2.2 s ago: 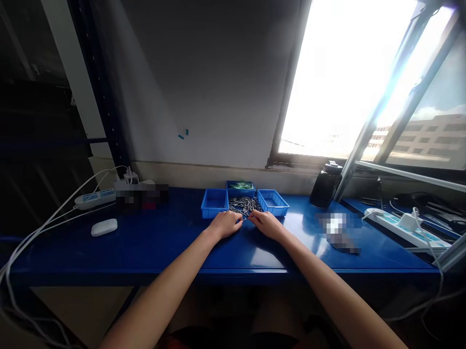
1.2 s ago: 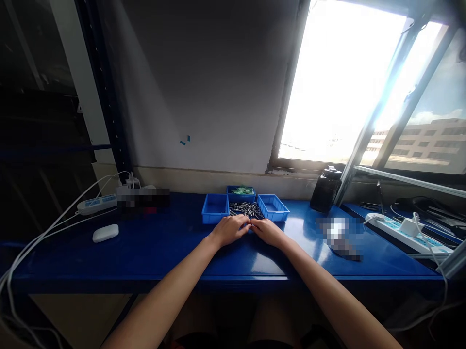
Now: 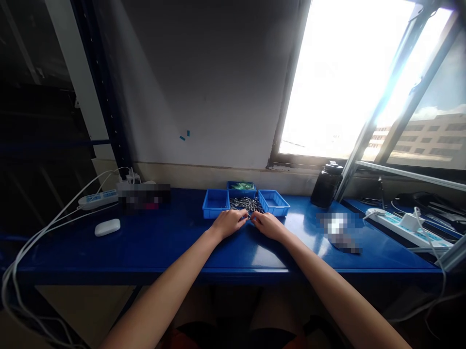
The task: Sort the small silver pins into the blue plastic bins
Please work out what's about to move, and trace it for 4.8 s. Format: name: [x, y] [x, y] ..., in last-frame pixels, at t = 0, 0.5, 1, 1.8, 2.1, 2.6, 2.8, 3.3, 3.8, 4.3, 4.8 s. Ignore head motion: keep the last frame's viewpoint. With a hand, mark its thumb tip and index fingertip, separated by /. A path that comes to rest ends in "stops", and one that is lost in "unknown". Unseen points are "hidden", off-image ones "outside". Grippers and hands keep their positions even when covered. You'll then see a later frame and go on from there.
right hand: [254, 221]/[252, 220] [253, 220]/[253, 220] [253, 216]/[250, 216] [251, 221]/[252, 222] [253, 218]/[255, 218] [251, 218]/[249, 219] [252, 216]/[250, 218] [253, 220]/[252, 222] [259, 210]/[259, 211] [250, 220]/[253, 218] [256, 215]/[258, 218]

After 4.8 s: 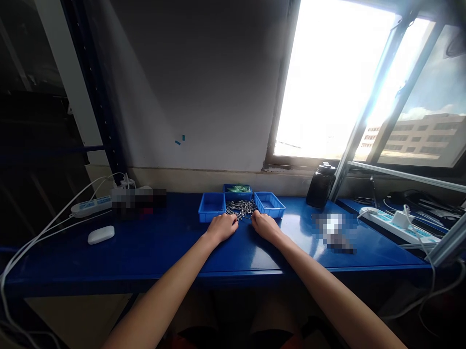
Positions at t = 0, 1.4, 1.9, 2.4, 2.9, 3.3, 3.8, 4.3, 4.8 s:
left hand: [239, 223]/[236, 223] [247, 221]/[246, 221] [245, 224]/[243, 222] [245, 224]/[244, 224] [243, 225]/[241, 225] [245, 222]/[245, 222] [245, 222]/[244, 222] [242, 225]/[241, 227] [245, 221]/[245, 222]

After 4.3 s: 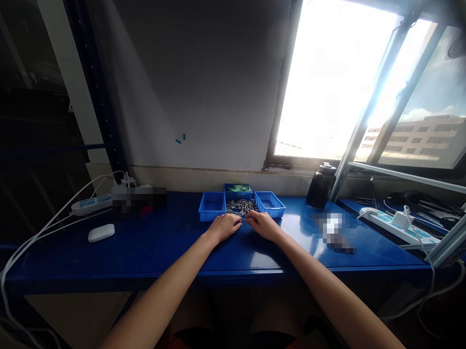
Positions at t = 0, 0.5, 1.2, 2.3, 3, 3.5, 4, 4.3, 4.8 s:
left hand: [242, 224]/[240, 227] [245, 220]/[244, 221] [244, 223]/[244, 223] [241, 224]/[239, 224] [248, 229]/[253, 224] [246, 223]/[247, 222] [241, 225]/[242, 225] [241, 225]/[240, 226] [245, 226]/[245, 221]

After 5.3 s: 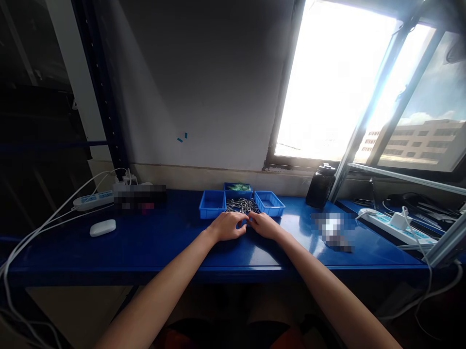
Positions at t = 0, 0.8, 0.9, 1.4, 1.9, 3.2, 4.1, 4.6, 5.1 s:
left hand: [247, 226]/[251, 222] [243, 220]/[242, 221] [242, 218]/[241, 220] [242, 215]/[238, 218] [247, 218]/[245, 218] [242, 220]/[241, 218] stops

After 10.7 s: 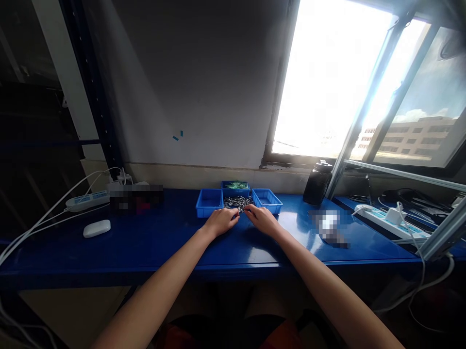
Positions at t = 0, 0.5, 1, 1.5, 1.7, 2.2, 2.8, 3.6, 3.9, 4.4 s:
right hand: [247, 213]/[245, 210] [245, 215]/[242, 216] [245, 216]/[244, 215] [246, 219]/[246, 219] [246, 220]/[246, 221] [246, 220]/[246, 221] [246, 220]/[246, 220] [245, 216]/[242, 215] [247, 215]/[243, 214] [246, 221]/[245, 221]

